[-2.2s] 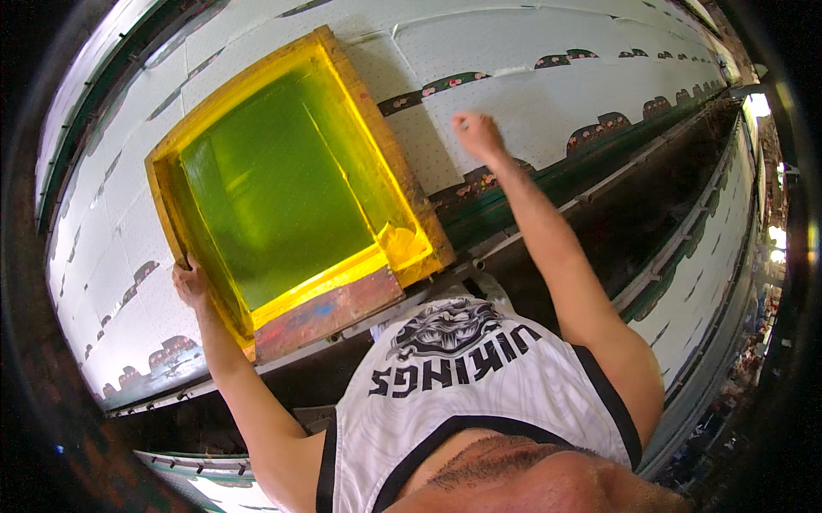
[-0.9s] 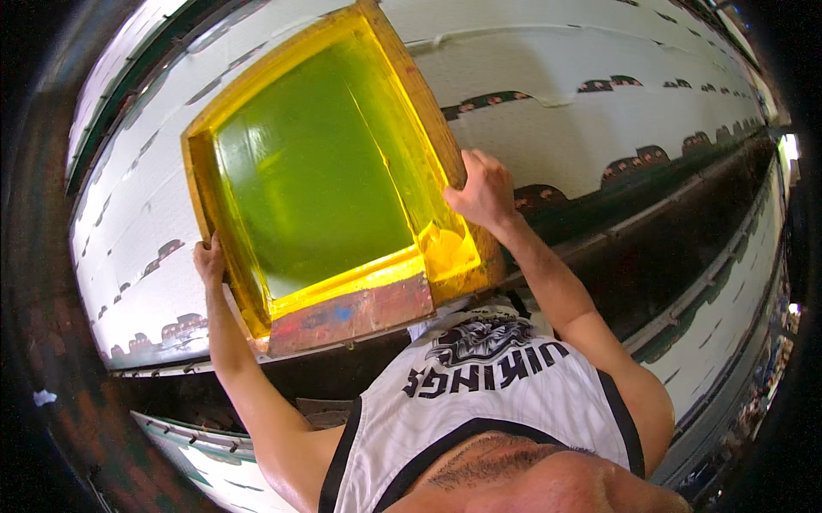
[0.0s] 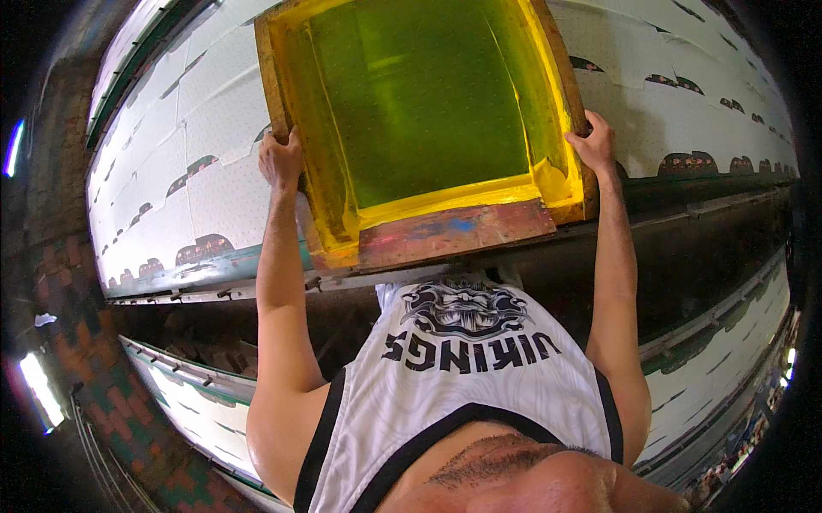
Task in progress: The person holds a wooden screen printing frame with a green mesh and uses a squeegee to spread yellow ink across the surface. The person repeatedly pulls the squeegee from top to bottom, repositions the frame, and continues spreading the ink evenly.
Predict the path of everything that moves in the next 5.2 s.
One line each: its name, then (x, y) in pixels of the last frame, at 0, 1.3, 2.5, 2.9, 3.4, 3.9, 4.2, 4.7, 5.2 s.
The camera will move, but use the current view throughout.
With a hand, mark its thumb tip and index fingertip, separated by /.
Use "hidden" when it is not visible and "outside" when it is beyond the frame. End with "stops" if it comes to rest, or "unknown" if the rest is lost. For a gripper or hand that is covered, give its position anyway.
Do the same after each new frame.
wooden screen printing frame with green mesh: (421, 113) (418, 110) (417, 110) (420, 114) (420, 112) (424, 113) (440, 107) stops
paint-stained wooden squeegee: (455, 231) (447, 221) (400, 6) (415, 127) (435, 200) (438, 228) (504, 217) stops
left hand: (296, 130)/(281, 140) (308, 121)/(291, 122) (305, 127)/(285, 122) (309, 121)/(289, 117) (316, 124)/(291, 116) (311, 128)/(295, 120) (308, 127)/(293, 119) (306, 130)/(294, 136) (310, 129)/(294, 142)
right hand: (568, 133)/(583, 110) (476, 222)/(457, 205) (388, 12)/(388, 9) (434, 124)/(429, 121) (456, 201)/(452, 195) (484, 229)/(476, 198) (563, 143)/(578, 128) (550, 147)/(569, 128) (555, 148)/(570, 130)

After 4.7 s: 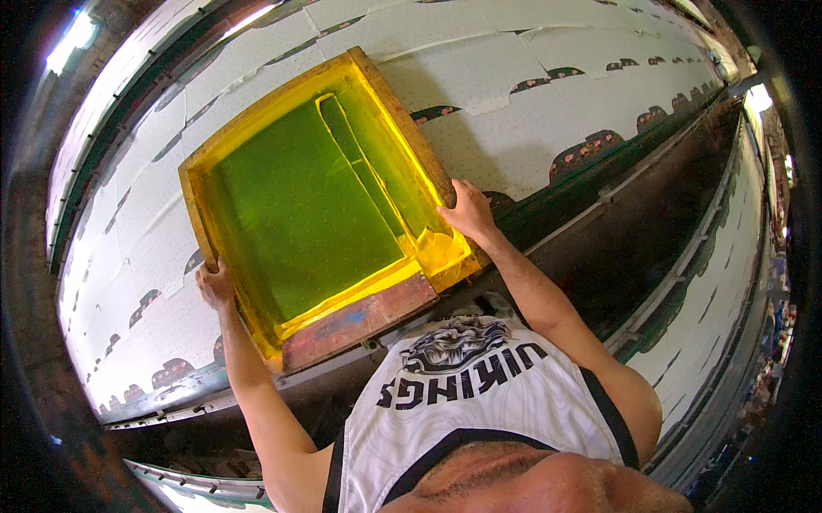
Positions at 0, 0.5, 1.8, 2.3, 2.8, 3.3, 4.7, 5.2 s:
wooden screen printing frame with green mesh: (321, 208) (323, 209) (337, 204) (320, 209) (327, 223) (326, 220) (386, 197) (389, 204)
paint-stained wooden squeegee: (358, 322) (358, 322) (358, 322) (358, 322) (358, 322) (358, 322) (358, 322) (426, 291)
left hand: (220, 258)/(212, 265) (224, 254)/(216, 268) (235, 243)/(223, 255) (224, 270)/(215, 285) (232, 282)/(223, 295) (232, 280)/(223, 291) (292, 230)/(279, 237) (299, 230)/(286, 241)
right hand: (440, 209)/(456, 179) (446, 206)/(458, 181) (460, 197)/(471, 175) (428, 95)/(420, 102) (431, 109)/(423, 111) (410, 85)/(407, 96) (489, 163)/(501, 139) (442, 298)/(424, 288)

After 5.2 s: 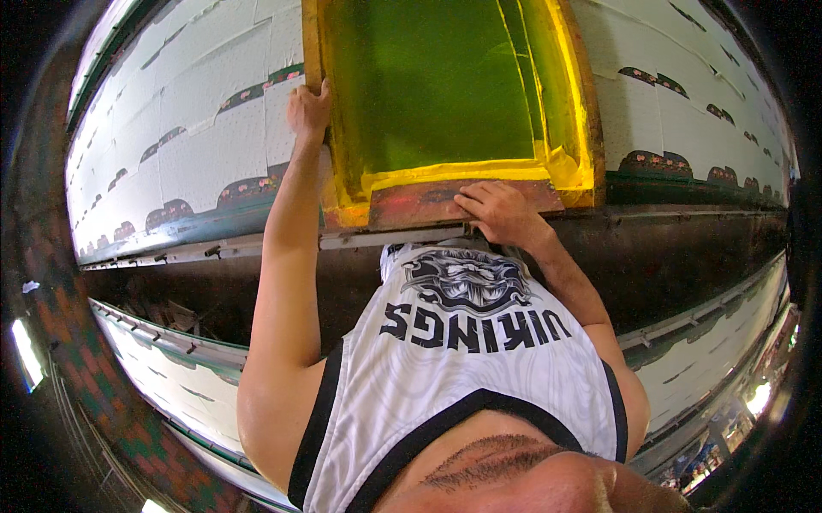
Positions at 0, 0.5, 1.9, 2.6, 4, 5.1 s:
wooden screen printing frame with green mesh: (450, 87) (442, 83) (443, 82) (447, 75) (464, 74) (521, 93)
paint-stained wooden squeegee: (465, 203) (445, 172) (460, 47) (472, 163) (539, 196) (539, 196)
left hand: (328, 82)/(309, 94) (329, 76)/(315, 80) (320, 80)/(306, 79) (330, 81)/(311, 90) (313, 85)/(296, 97) (401, 84)/(379, 89)
right hand: (477, 220)/(462, 198) (477, 174)/(465, 158) (464, 52)/(459, 49) (480, 169)/(471, 160) (574, 140)/(586, 125) (618, 147)/(628, 134)

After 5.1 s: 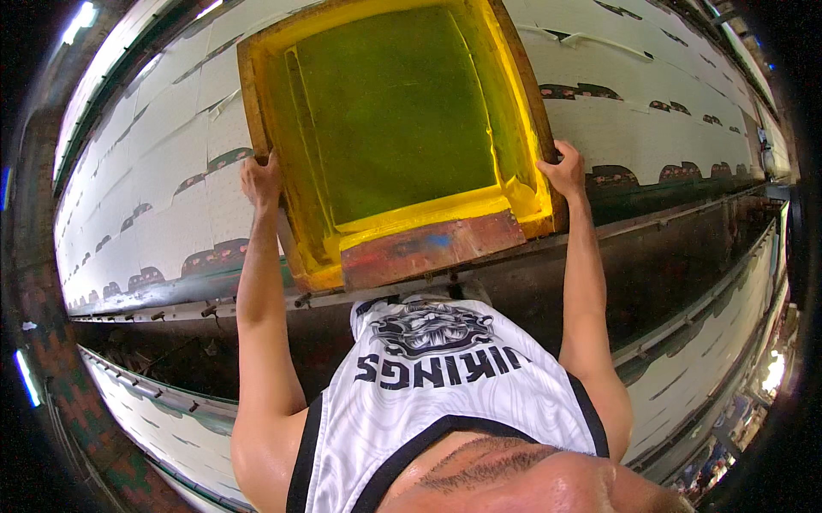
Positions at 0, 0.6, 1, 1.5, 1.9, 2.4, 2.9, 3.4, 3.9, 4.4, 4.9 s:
wooden screen printing frame with green mesh: (398, 128) (407, 136) (404, 135) (402, 136) (401, 136) (400, 136) (408, 147) (407, 133) (404, 143) stops
paint-stained wooden squeegee: (433, 249) (433, 249) (433, 249) (433, 249) (433, 249) (433, 249) (428, 244) (424, 219) (398, 53) (399, 37) (387, 125)
left hand: (276, 150)/(261, 159) (289, 149)/(275, 159) (300, 143)/(283, 152) (286, 149)/(275, 162) (283, 154)/(271, 167) (285, 153)/(272, 165) (293, 146)/(278, 157) (293, 140)/(281, 154) (291, 149)/(280, 162) (293, 145)/(282, 161) (288, 142)/(281, 156)
right hand: (540, 160)/(553, 141) (535, 170)/(552, 152) (534, 184)/(550, 164) (594, 82)/(582, 81) (575, 31)/(558, 32) (576, 28)/(562, 21) (445, 267)/(429, 242) (438, 221)/(425, 206) (406, 57)/(399, 52) (383, 30)/(381, 28) (394, 122)/(394, 119)

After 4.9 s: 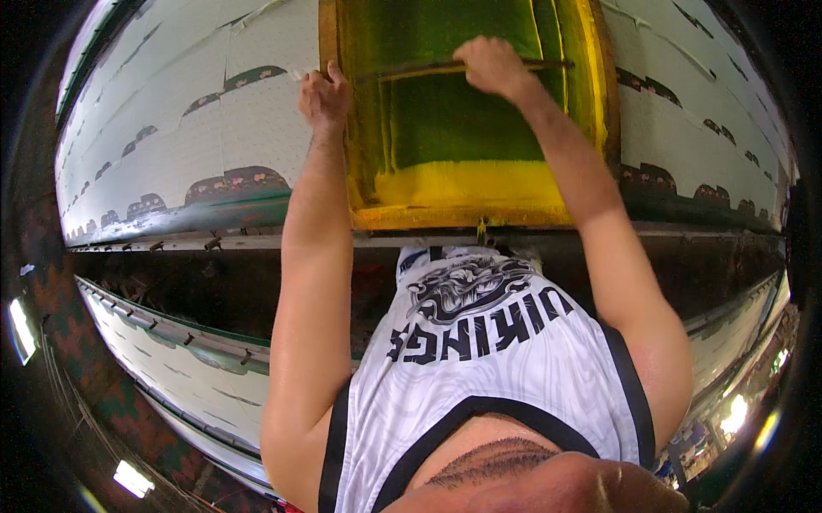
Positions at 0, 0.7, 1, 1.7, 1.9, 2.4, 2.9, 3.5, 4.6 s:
wooden screen printing frame with green mesh: (470, 87) (464, 95) (464, 93) (481, 86) (487, 79) (587, 96) (626, 118) (629, 130) (601, 125)
paint-stained wooden squeegee: (465, 67) (480, 193) (487, 220) (516, 215) (516, 215) (516, 215) (516, 215) (516, 215) (611, 104)
left hand: (336, 65)/(322, 79) (341, 73)/(317, 76) (335, 75)/(313, 80) (322, 78)/(303, 87) (320, 76)/(302, 90) (425, 39)/(397, 44) (546, 81)/(526, 80) (548, 85)/(527, 84) (537, 88)/(524, 75)
right hand: (469, 65)/(468, 61) (492, 197)/(479, 183) (494, 228)/(491, 198) (587, 155)/(602, 141) (600, 161)/(615, 144) (663, 156)/(671, 144) (678, 173)/(686, 164) (674, 177)/(688, 167) (609, 103)/(605, 97)

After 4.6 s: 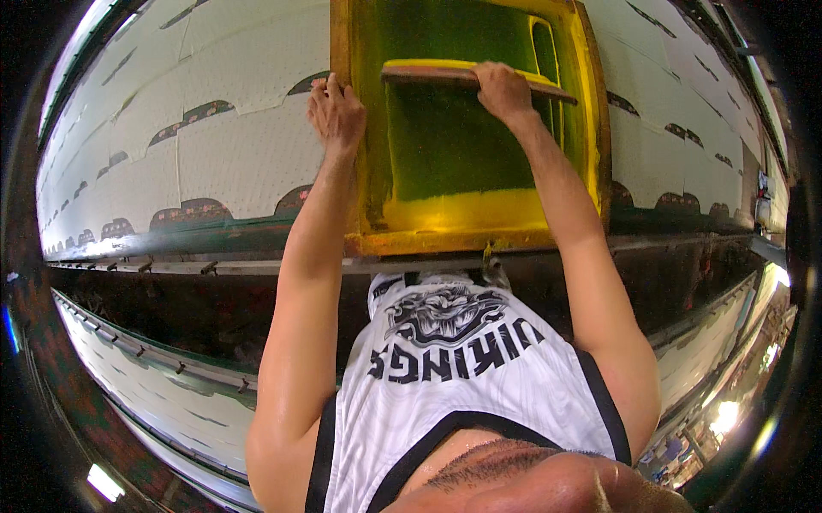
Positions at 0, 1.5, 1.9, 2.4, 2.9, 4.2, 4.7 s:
wooden screen printing frame with green mesh: (473, 115) (467, 116) (478, 118) (482, 116) (473, 114) (575, 109) (655, 139)
paint-stained wooden squeegee: (478, 80) (522, 19) (520, 160) (511, 212) (510, 239) (572, 228) (572, 228)
left hand: (348, 87)/(332, 76) (337, 101)/(325, 86) (349, 86)/(338, 70) (354, 83)/(337, 63) (341, 90)/(324, 69) (388, 65)/(373, 47) (583, 91)/(577, 72)
right hand: (484, 79)/(479, 73) (504, 14)/(501, 10) (520, 160)/(514, 153) (514, 210)/(503, 193) (535, 239)/(529, 211) (655, 167)/(659, 152) (694, 180)/(698, 171)

